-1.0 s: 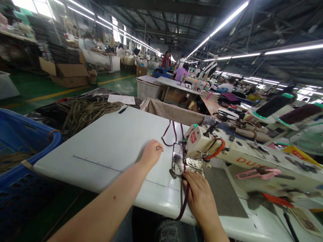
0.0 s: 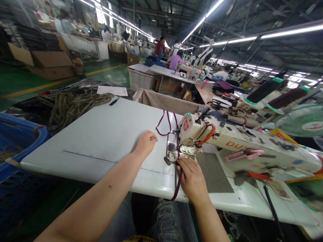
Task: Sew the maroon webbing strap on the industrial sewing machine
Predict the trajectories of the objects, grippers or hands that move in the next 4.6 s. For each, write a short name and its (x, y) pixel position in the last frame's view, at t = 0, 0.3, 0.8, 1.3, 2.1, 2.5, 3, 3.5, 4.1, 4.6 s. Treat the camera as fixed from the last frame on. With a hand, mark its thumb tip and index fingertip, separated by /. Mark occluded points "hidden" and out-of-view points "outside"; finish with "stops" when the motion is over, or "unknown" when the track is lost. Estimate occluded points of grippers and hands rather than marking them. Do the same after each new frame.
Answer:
left hand: (152, 139)/(156, 141) (152, 139)/(156, 142) (152, 139)/(156, 141) (152, 139)/(156, 142) (152, 139)/(156, 142) (152, 140)/(156, 142) (151, 139)/(156, 142) (152, 139)/(156, 142) (152, 139)/(156, 141) (160, 140)/(163, 141)

